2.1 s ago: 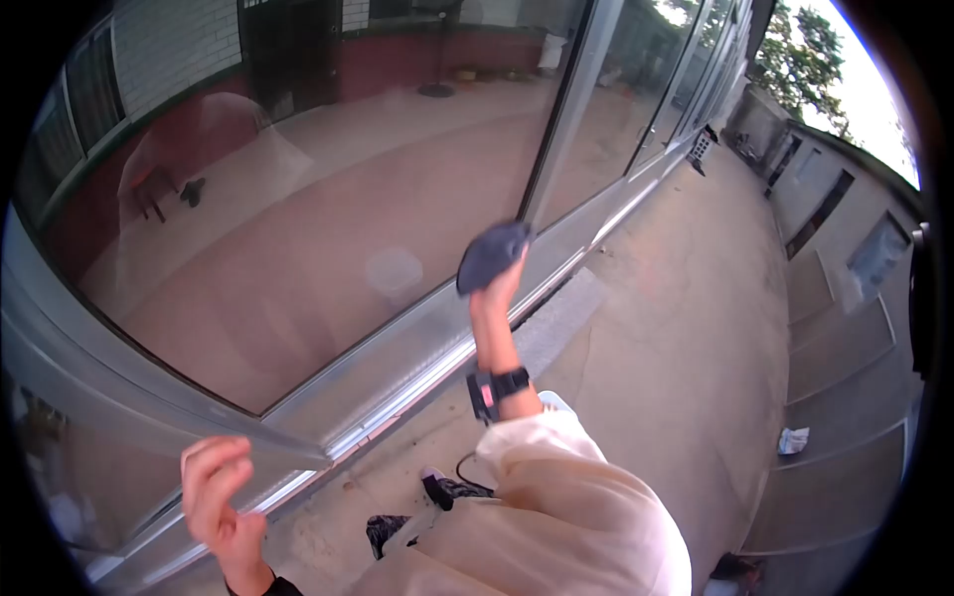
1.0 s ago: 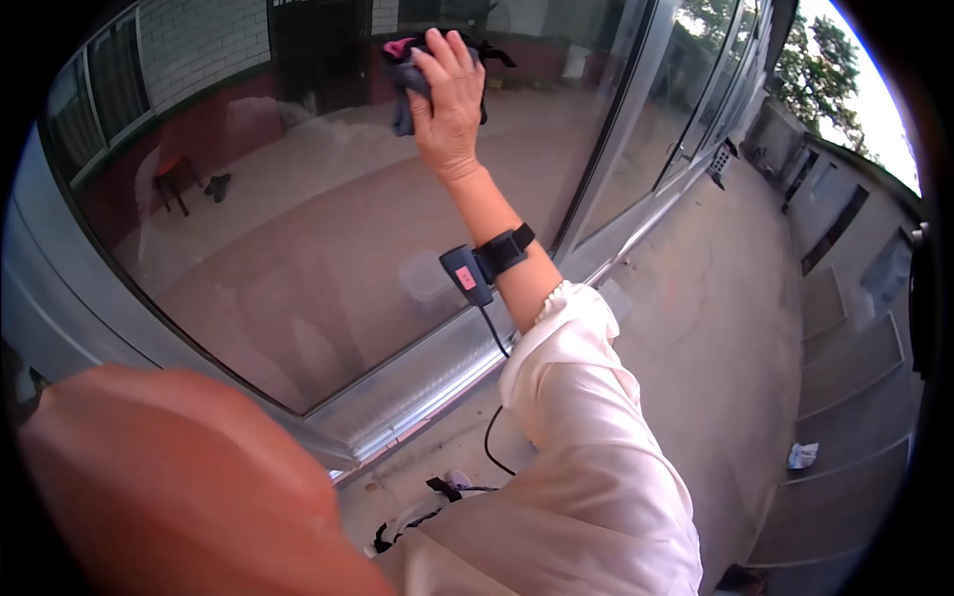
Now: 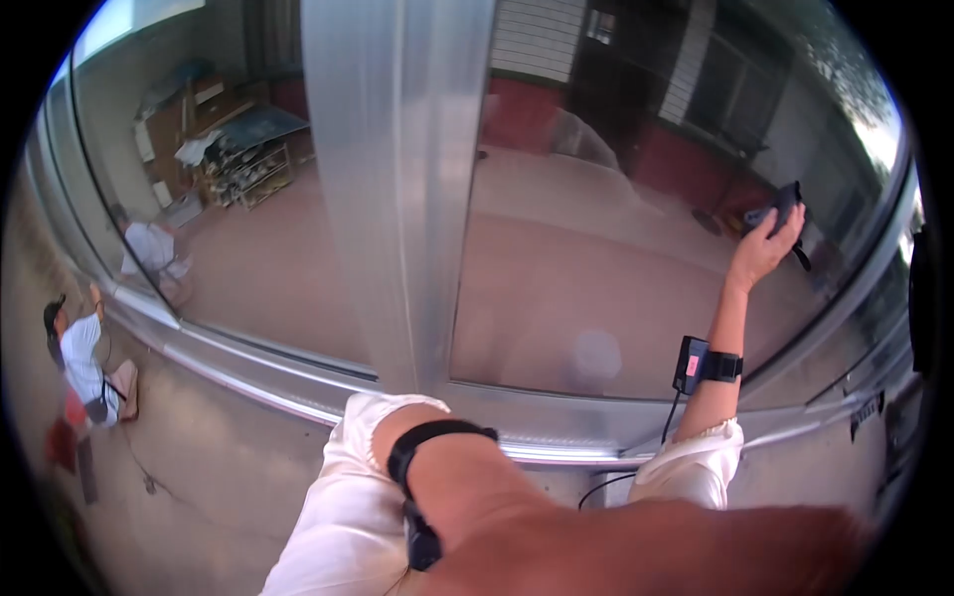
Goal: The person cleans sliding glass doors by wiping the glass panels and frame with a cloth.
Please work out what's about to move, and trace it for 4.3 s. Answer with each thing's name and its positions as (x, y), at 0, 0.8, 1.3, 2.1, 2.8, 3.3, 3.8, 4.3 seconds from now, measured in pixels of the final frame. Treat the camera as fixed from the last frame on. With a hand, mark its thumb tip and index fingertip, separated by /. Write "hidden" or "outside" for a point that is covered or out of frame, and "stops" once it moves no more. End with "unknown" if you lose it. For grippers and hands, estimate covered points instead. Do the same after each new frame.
dark grey and pink cleaning cloth: (778, 213) (862, 124) outside hidden hidden hidden hidden hidden
left hand: outside/(786, 594) (303, 186)/(312, 152) (371, 48)/outside outside outside outside outside outside
right hand: (774, 209)/(794, 204) (856, 114)/(868, 121) outside unknown

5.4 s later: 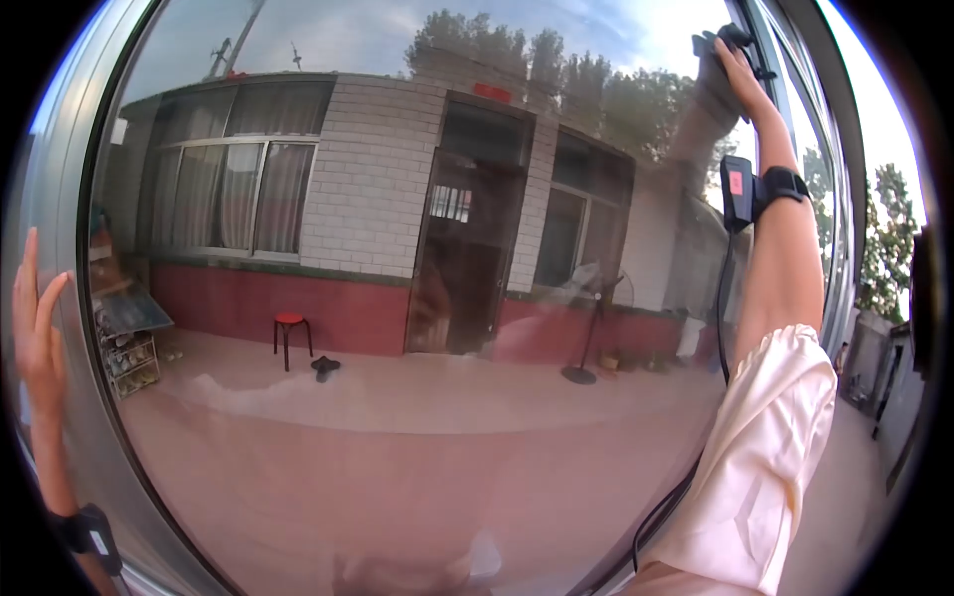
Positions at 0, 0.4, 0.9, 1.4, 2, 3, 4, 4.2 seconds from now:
dark grey and pink cleaning cloth: (729, 58) (767, 166) outside (105, 206) (767, 192) (75, 253) (105, 440) hidden
left hand: (36, 319)/(54, 270) (32, 323)/(51, 274) (40, 316)/(44, 270) (38, 324)/(40, 274) (26, 323)/(39, 265) (45, 323)/(39, 295) unknown
right hand: (715, 42)/(717, 35) (759, 152)/(769, 148) outside (112, 256)/(101, 179) (759, 205)/(763, 187) (91, 323)/(70, 256) (128, 466)/(98, 450) unknown

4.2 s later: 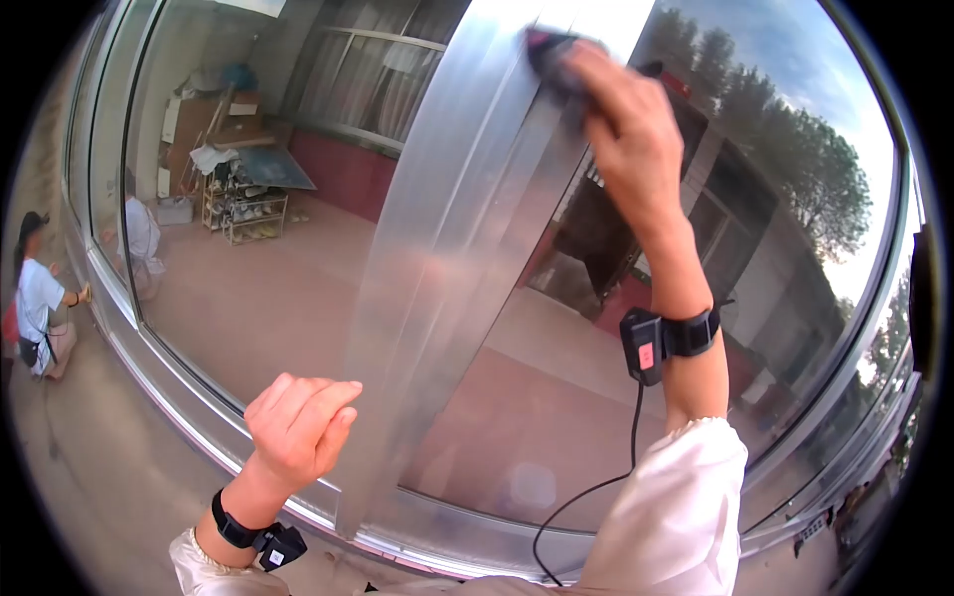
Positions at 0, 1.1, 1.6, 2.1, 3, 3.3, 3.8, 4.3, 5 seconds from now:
dark grey and pink cleaning cloth: (568, 67) (689, 198) (509, 454) (645, 328) (624, 484) (676, 452) (754, 387) (665, 472) (698, 466)
left hand: (343, 400)/(348, 390) (273, 460)/(272, 449) (261, 349)/(232, 269) (398, 463)/(363, 399) (497, 527)/(486, 475) (583, 506)/(596, 450) (590, 506)/(603, 456) (633, 502)/(638, 459) (669, 479)/(683, 440)
right hand: (599, 111)/(579, 65) (677, 252)/(666, 227) (519, 475)/(497, 465) (675, 351)/(671, 331) (631, 497)/(621, 492) (823, 307)/(828, 288) (760, 399)/(760, 388) (672, 479)/(665, 472) (698, 475)/(697, 468)

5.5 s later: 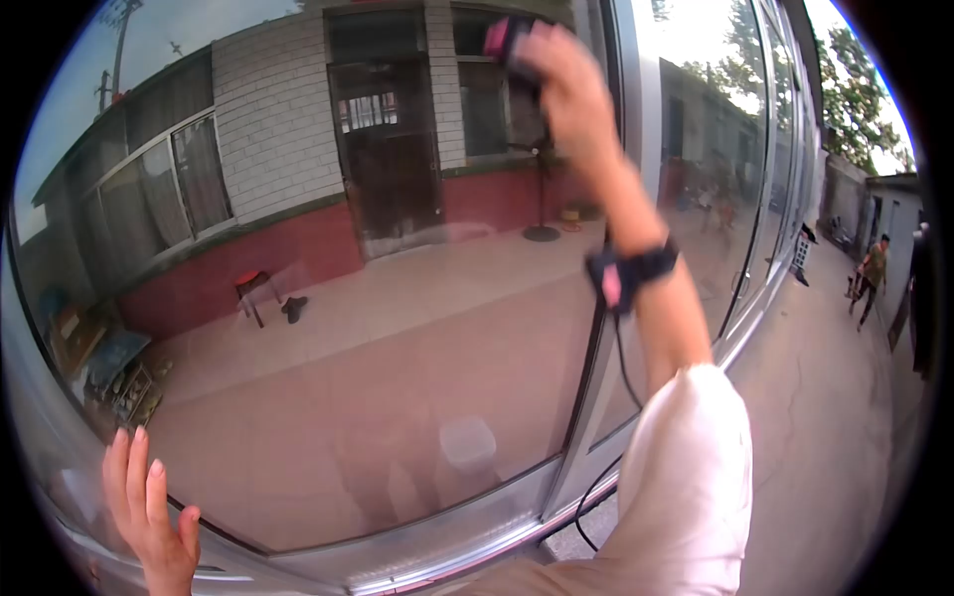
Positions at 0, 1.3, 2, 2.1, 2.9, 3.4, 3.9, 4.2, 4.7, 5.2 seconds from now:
dark grey and pink cleaning cloth: (519, 51) (520, 364) (465, 472) (455, 455) (341, 390) (497, 481) (520, 447) (521, 439) (518, 443) (531, 439)
left hand: (192, 515)/(156, 458) (94, 517)/(68, 476) (155, 534)/(124, 479) (170, 532)/(137, 477) (114, 545)/(95, 504) (134, 542)/(112, 502) (163, 529)/(144, 489) (171, 526)/(151, 484) (192, 524)/(169, 478) (194, 531)/(169, 484)
right hand: (558, 80)/(524, 51) (503, 363)/(527, 354) (445, 470)/(473, 468) (439, 458)/(472, 445) (319, 402)/(341, 385) (494, 471)/(496, 473) (502, 446)/(527, 446) (501, 441)/(530, 438) (503, 444)/(532, 435) (517, 440)/(540, 433)

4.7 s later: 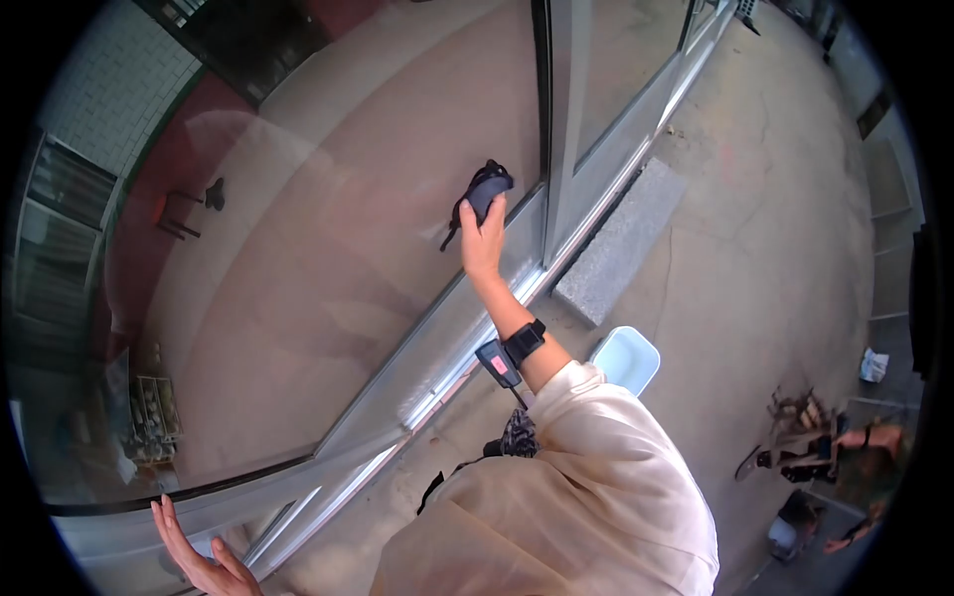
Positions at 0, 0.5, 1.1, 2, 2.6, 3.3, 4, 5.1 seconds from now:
dark grey and pink cleaning cloth: (483, 195) (497, 185) (178, 372) (274, 446) (384, 357) (348, 414) (173, 510) hidden
left hand: (207, 536)/(161, 508) (212, 543)/(163, 518) (222, 587)/(185, 573) outside outside outside outside outside
right hand: (464, 202)/(496, 180) (480, 192)/(505, 175) (190, 383)/(163, 391) (288, 448)/(270, 458) (401, 362)/(382, 371) (359, 417)/(345, 427) (179, 499)/(160, 523) unknown

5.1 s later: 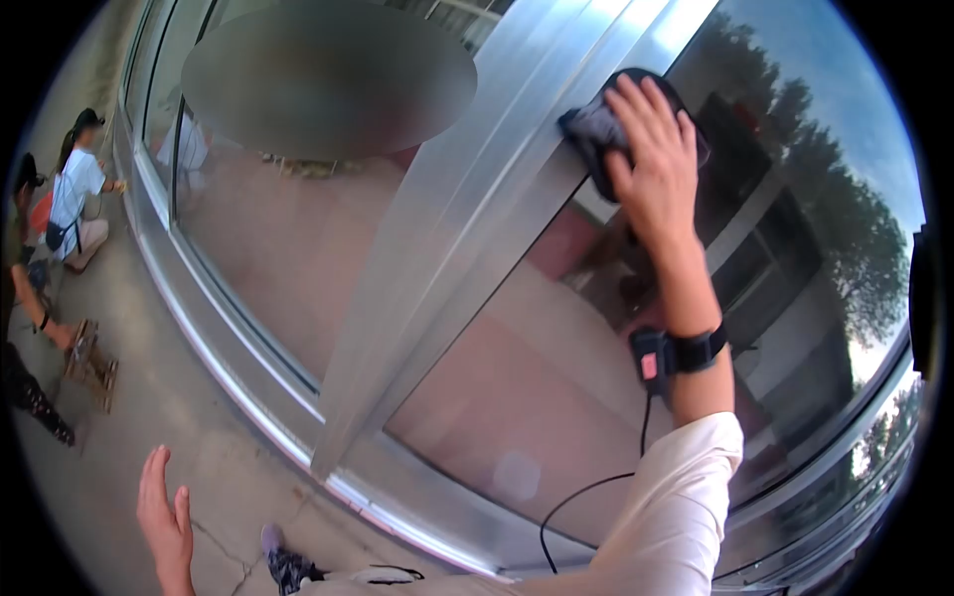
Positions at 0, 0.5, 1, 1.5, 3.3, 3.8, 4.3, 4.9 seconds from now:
dark grey and pink cleaning cloth: (626, 131) outside outside (426, 248) hidden (588, 124) (401, 298) (358, 461)
left hand: (181, 489)/(161, 450) (126, 388)/(116, 344) (159, 315)/(155, 266) (170, 333)/(171, 293) (101, 250)/(99, 210) (101, 260)/(92, 234) (115, 225)/(108, 198) (173, 449)/(173, 418)
right hand: (621, 146)/(617, 92) (701, 2)/outside outside (429, 266)/(410, 221) outside (552, 43)/(606, 21) (405, 348)/(380, 284) (354, 459)/(351, 449)

